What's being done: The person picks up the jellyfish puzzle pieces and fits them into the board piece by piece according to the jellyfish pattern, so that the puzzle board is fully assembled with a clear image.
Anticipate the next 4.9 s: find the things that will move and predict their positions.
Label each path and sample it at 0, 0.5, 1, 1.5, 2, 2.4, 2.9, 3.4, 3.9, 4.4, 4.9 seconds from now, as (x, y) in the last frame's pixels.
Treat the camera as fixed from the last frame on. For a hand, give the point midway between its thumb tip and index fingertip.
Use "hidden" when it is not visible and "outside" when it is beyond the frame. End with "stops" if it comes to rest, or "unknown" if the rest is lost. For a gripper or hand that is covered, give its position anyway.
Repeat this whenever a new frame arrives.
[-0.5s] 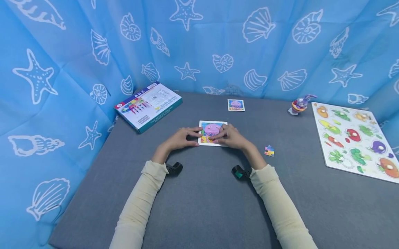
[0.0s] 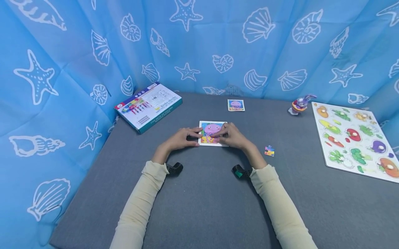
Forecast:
small purple, blue and yellow jigsaw piece: (269, 151) (269, 151) (269, 151) (270, 151) (268, 146) (265, 144) (235, 137) (223, 141) stops
right hand: (218, 139) (231, 135) (263, 137) (275, 150) (274, 147) (272, 146) (241, 137) (228, 141) (225, 140) (226, 141) (236, 130)

